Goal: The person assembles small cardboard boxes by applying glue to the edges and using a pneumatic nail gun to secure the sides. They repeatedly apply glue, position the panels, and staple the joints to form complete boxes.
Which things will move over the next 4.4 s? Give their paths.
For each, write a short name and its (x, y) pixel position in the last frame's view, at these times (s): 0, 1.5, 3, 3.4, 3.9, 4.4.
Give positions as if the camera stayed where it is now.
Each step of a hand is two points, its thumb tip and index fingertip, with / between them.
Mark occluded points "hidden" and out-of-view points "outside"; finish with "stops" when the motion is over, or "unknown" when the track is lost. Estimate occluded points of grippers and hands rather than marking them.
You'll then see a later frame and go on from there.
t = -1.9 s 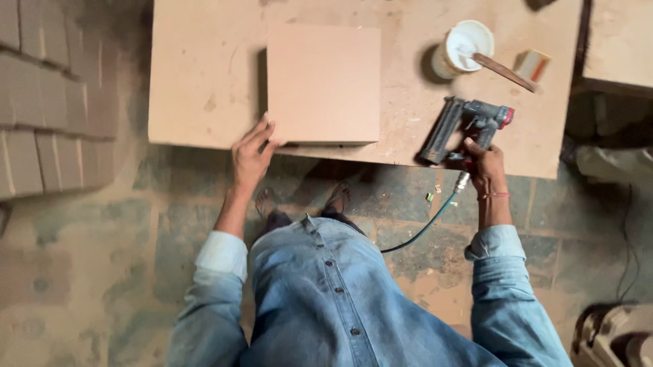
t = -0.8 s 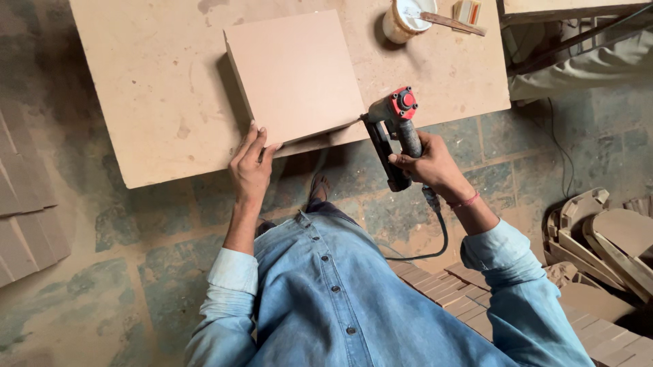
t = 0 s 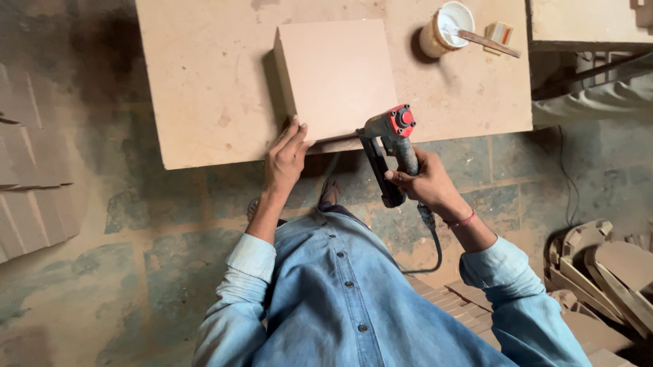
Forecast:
square brown board box: (337, 82) (331, 90) (300, 90) (315, 80) (320, 83) (327, 79)
pneumatic nail gun: (390, 149) (476, 170) (422, 103) (422, 107) (417, 114) (397, 135)
left hand: (308, 141)/(304, 124) (387, 45)/(371, 17) (374, 107)/(368, 90) (354, 130)/(329, 95) (345, 141)/(316, 121) (343, 146)/(317, 131)
right hand: (386, 175)/(387, 155) (467, 187)/(471, 184) (429, 128)/(426, 112) (431, 133)/(426, 116) (427, 138)/(421, 120) (412, 157)/(400, 141)

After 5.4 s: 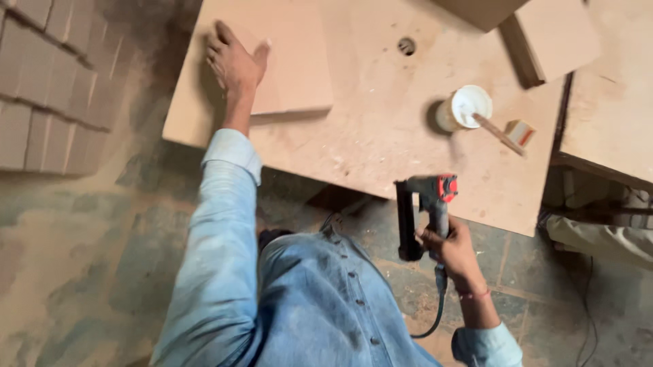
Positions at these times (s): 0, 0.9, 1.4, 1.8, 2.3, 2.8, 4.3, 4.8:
square brown board box: (273, 59) (316, 114) (318, 108) (323, 111) (332, 110) (341, 109) (320, 127) (320, 127)
pneumatic nail gun: (425, 210) (414, 159) (403, 161) (397, 165) (393, 170) (384, 184) (424, 210) (426, 209)
left hand: (269, 44)/(216, 20) (363, 153)/(368, 134) (344, 160)/(331, 129) (328, 171)/(306, 144) (326, 178)/(311, 149) (328, 179)/(316, 151) (395, 256)/(388, 250) (397, 255)/(389, 249)
right hand: (419, 229)/(424, 226) (410, 182)/(413, 168) (402, 187)/(407, 173) (400, 192)/(401, 174) (396, 197)/(395, 177) (389, 212)/(391, 200) (497, 181)/(511, 168) (494, 181)/(515, 166)

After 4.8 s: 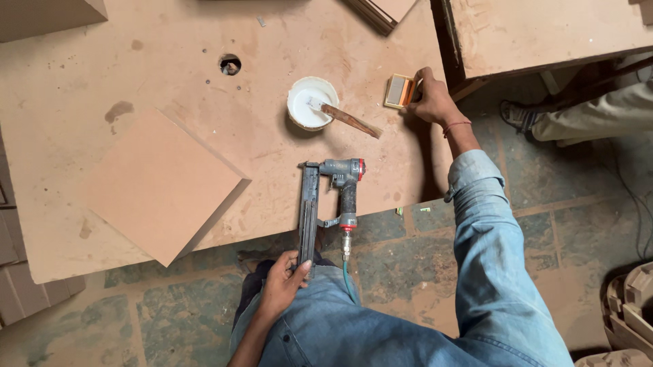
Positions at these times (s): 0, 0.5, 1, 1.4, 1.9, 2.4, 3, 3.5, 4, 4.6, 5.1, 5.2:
square brown board box: (166, 187) (166, 187) (166, 187) (166, 187) (166, 187) (166, 187) (166, 187) (166, 187) (166, 187) (166, 187) (162, 172) (159, 171)
pneumatic nail gun: (329, 194) (328, 196) (329, 196) (326, 196) (327, 195) (325, 194) (321, 198) (322, 198) (326, 190) (327, 174) (279, 193) (254, 195)
bunch of copper nail strips: hidden hidden (421, 91) (406, 136) (402, 139) (377, 122) stops
single copper nail strip: hidden hidden hidden hidden (411, 135) (402, 147) (303, 185) (304, 179) (306, 167) hidden hidden hidden
left hand: (308, 264)/(306, 255) (306, 266)/(303, 255) (308, 268)/(305, 257) (308, 268)/(305, 259) (310, 267)/(307, 259) (309, 268)/(306, 256) (310, 264)/(304, 250) (309, 256)/(310, 252) (311, 235)/(304, 227) (304, 199)/(306, 200) (219, 212)/(215, 193) (204, 205)/(196, 187)
right hand: (401, 111)/(418, 79) (415, 88)/(421, 82) (426, 83)/(428, 81) (411, 129)/(411, 122) (413, 131)/(416, 125) (408, 143)/(407, 138) (308, 170)/(311, 166) (327, 194)/(312, 177) (335, 194)/(312, 172) (339, 177)/(359, 150) (280, 202)/(287, 200) (256, 207)/(268, 205)

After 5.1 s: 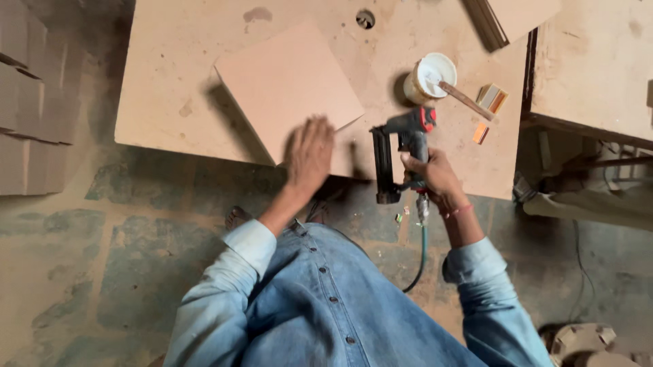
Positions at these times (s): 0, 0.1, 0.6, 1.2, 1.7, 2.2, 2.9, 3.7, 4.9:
square brown board box: (289, 92) (289, 89) (288, 83) (295, 84) (304, 82) (307, 79) (292, 87) (296, 83) (290, 77)
pneumatic nail gun: (403, 149) (397, 140) (386, 124) (370, 137) (351, 154) (355, 165) (389, 163) (380, 164) (342, 152)
left hand: (324, 149)/(331, 130) (318, 136)/(320, 117) (320, 129)/(323, 111) (301, 149)/(280, 127) (294, 156)/(290, 127) (293, 139)/(287, 95) (316, 148)/(305, 119) (321, 140)/(318, 126) (287, 134)/(274, 109)
right hand: (402, 156)/(403, 158) (393, 149)/(398, 153) (375, 139)/(386, 139) (359, 158)/(363, 147) (339, 175)/(342, 161) (345, 185)/(347, 170) (375, 175)/(382, 173) (361, 173)/(374, 174) (316, 161)/(326, 157)

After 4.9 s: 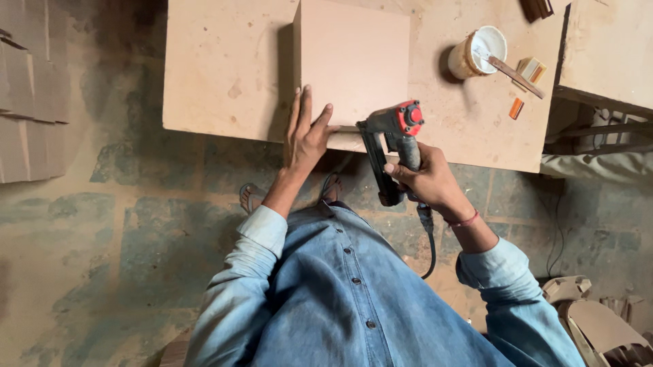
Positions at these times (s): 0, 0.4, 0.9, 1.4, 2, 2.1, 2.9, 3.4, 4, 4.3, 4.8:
square brown board box: (353, 66) (359, 64) (362, 62) (372, 61) (363, 69) (362, 75) (402, 64) (351, 109) (355, 105) (355, 112) (349, 122)
pneumatic nail gun: (392, 148) (382, 145) (380, 142) (371, 139) (457, 140) (457, 139) (463, 139) stops
wooden-handled glue brush: (511, 74) (511, 74) (511, 74) (511, 74) (511, 74) (511, 74) (511, 74) (525, 95) (529, 107) (507, 125) (522, 145)
left hand: (336, 127)/(331, 102) (320, 124)/(330, 107) (320, 122)/(327, 102) (309, 135)/(330, 99) (306, 109)/(297, 79) (310, 99)/(298, 73) (303, 84)/(302, 49) (293, 118)/(285, 100) (271, 141)/(267, 132) (288, 143)/(275, 134) (282, 148)/(249, 125)
right hand: (385, 167)/(392, 160) (375, 163)/(380, 154) (372, 162)/(378, 150) (364, 158)/(372, 155) (464, 137)/(458, 139) (468, 138)/(461, 137) (481, 115)/(463, 77) (472, 113)/(496, 83) (517, 114)/(512, 107) (498, 125)/(493, 125) (518, 149)/(508, 148)

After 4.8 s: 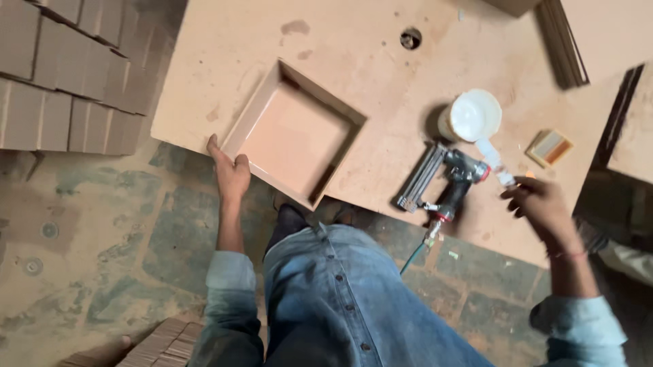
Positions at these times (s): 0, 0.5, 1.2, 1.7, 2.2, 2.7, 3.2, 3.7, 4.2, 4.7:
square brown board box: (294, 135) (298, 118) (305, 109) (324, 128) (337, 122) (293, 105) (292, 110) (304, 110) (309, 96) (308, 94)
wooden-handled glue brush: (508, 181) (394, 144) (342, 198) (344, 212) (299, 204) (346, 176) (334, 179) (352, 174) (289, 192) (332, 177)
left hand: (238, 153)/(211, 131) (239, 130)/(221, 106) (240, 112)/(238, 120) (236, 125)/(234, 114) (281, 129)/(307, 92) (302, 165)/(294, 159) (238, 125)/(251, 92) (244, 126)/(264, 93) (266, 132)/(272, 95) (276, 137)/(273, 127)
right hand: (513, 187)/(504, 186) (405, 166)/(393, 141) (356, 210)/(347, 190) (351, 227)/(351, 204) (315, 220)/(310, 196) (349, 190)/(358, 174) (344, 204)/(344, 177) (360, 199)/(360, 171) (307, 209)/(296, 184) (336, 194)/(334, 169)

